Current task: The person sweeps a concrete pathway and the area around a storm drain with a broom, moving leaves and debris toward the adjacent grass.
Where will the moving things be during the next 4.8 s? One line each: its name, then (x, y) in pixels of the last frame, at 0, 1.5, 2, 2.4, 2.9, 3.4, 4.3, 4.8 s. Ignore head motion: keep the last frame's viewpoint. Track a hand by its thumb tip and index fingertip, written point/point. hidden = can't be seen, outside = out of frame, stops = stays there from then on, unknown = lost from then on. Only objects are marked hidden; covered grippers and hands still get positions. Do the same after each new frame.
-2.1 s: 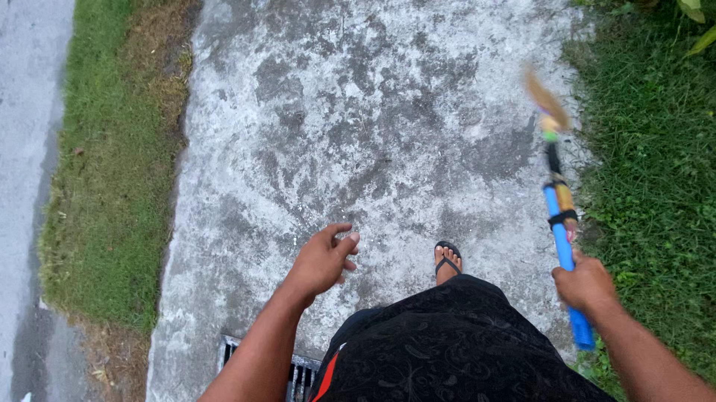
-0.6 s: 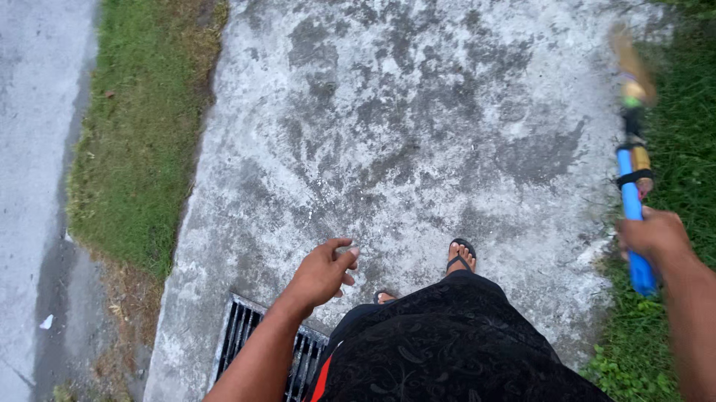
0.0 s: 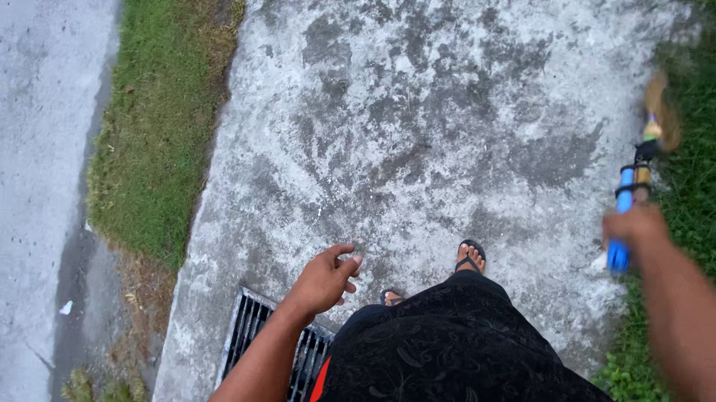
straw broom with blue handle: (638, 168) (597, 149) (617, 164) (595, 141) (577, 169) (545, 179) (615, 222) (596, 228)
left hand: (358, 259)/(350, 249) (362, 274)/(353, 262) (362, 275)/(354, 262) (360, 275)/(353, 263) (353, 283)/(345, 272) (375, 273)/(368, 262) (395, 286)/(389, 272) (393, 296)/(386, 280)
right hand: (609, 226)/(629, 221) (589, 229)/(598, 220) (627, 250)/(629, 226) (631, 229)/(640, 205) (598, 244)/(599, 232) (569, 244)/(564, 239) (595, 264)/(591, 263) (572, 275)/(571, 275)

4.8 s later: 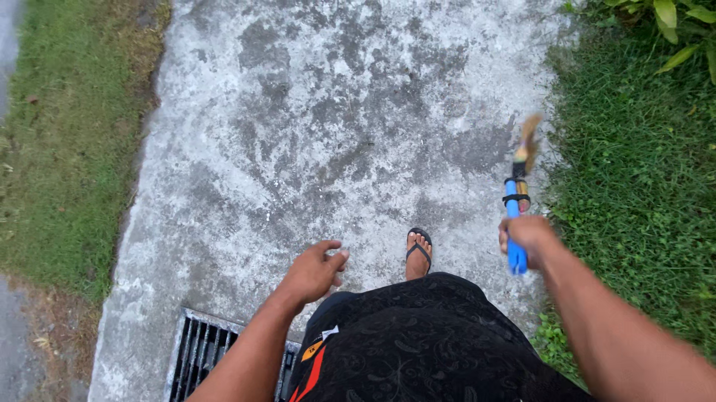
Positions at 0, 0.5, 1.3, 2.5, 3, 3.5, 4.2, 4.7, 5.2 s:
straw broom with blue handle: (516, 182) (504, 256) (538, 325) (543, 330) (541, 336) (519, 313) (504, 269) (533, 178) (541, 88)
left hand: (346, 254)/(339, 245) (351, 292)/(347, 279) outside/(346, 394) outside/(341, 396) outside outside/(349, 398) outside/(340, 383) (368, 304)/(360, 295) (372, 275)/(361, 275)
right hand: (501, 226)/(501, 227) (540, 360)/(535, 342) outside/(532, 396) (522, 397)/(519, 387) outside/(531, 398) (521, 375)/(522, 379) (507, 279)/(506, 283) (517, 191)/(515, 193) (542, 123)/(540, 125)

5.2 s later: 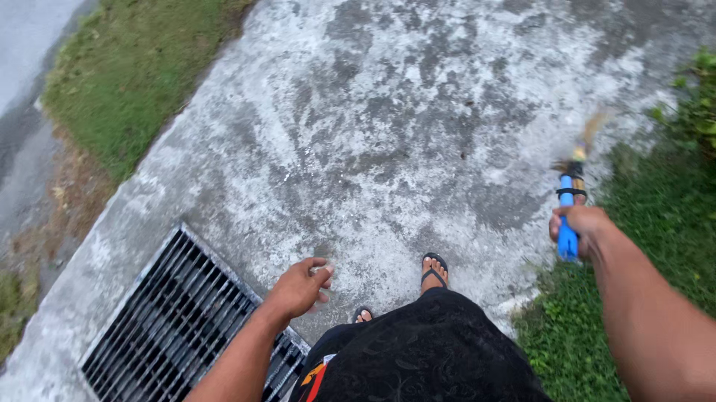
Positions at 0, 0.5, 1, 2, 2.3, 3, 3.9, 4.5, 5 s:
straw broom with blue handle: (571, 179) (524, 177) (448, 202) (457, 241) (483, 180) (442, 152) (380, 157) (225, 241) (357, 49)
left hand: (331, 268)/(325, 264) (337, 283)/(331, 279) (339, 362)/(334, 347) outside (414, 401)/(403, 392) (370, 395)/(374, 393) (242, 381)/(254, 379) (209, 289)/(222, 291) (204, 217)/(214, 226)
right hand: (556, 211)/(554, 212) (529, 229)/(522, 232) (467, 241)/(467, 244) (503, 222)/(505, 230) (529, 225)/(527, 223) (471, 190)/(475, 190) (402, 154)/(408, 161) (255, 234)/(260, 236) (378, 41)/(381, 49)

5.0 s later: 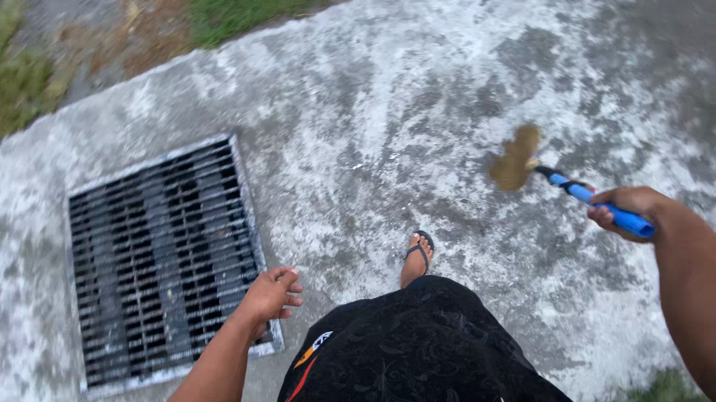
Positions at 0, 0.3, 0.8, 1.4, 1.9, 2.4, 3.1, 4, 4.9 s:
straw broom with blue handle: (559, 181) (515, 212) (603, 197) (267, 113) (436, 56) (237, 44) outside outside outside
left hand: (296, 273)/(296, 274) (329, 221)/(329, 223) (319, 187)/(319, 191) (234, 142)/(240, 152) (215, 144)/(222, 155) (212, 56)/(220, 69) (211, 40)/(219, 54) outside/(153, 2) outside
right hand: (591, 198)/(587, 206) (553, 272)/(552, 281) (582, 239)/(591, 244) (301, 127)/(302, 135) (442, 74)/(438, 85) (270, 51)/(278, 55) outside outside outside

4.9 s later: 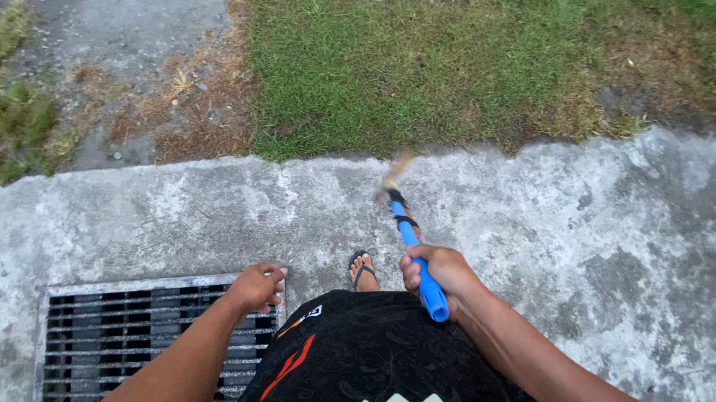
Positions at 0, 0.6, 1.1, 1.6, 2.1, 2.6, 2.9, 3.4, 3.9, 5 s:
straw broom with blue handle: (399, 208) (458, 233) (464, 205) (458, 196) (479, 217) (403, 221) (397, 230) (437, 213) (440, 210) (491, 223)
left hand: (284, 272)/(281, 273) (279, 268)/(278, 271) (304, 255)/(302, 258) (309, 260)/(306, 263) (302, 266)/(301, 268) (288, 288)/(286, 292) (292, 288)/(291, 292) (282, 283)/(281, 284) (298, 258)/(297, 263) (258, 270)/(258, 272)
right hand: (414, 247)/(409, 252) (489, 265)/(487, 272) (484, 258)/(482, 269) (477, 260)/(472, 271) (501, 255)/(495, 259) (430, 243)/(425, 248) (440, 288)/(440, 296) (425, 263)/(421, 268) (427, 236)/(422, 238) (488, 260)/(481, 263)

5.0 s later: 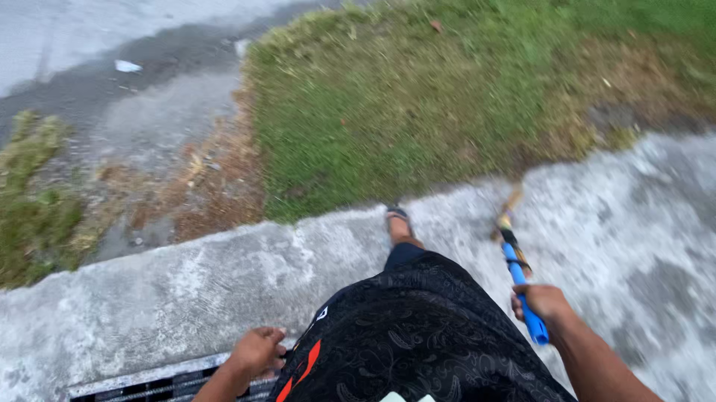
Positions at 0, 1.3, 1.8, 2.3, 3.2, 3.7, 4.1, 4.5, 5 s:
straw broom with blue handle: (511, 248) (470, 224) (614, 240) (684, 238) outside outside outside outside outside
left hand: (282, 333)/(282, 336) (334, 342)/(331, 346) (358, 298)/(350, 299) (489, 174)/(472, 180) (533, 163)/(517, 170) (593, 76)/(576, 83) (585, 87)/(568, 96) (674, 64)/(651, 73) outside
right hand: (518, 287)/(512, 292) (488, 274)/(482, 279) (599, 280)/(593, 283) outside/(703, 280) outside outside outside outside outside

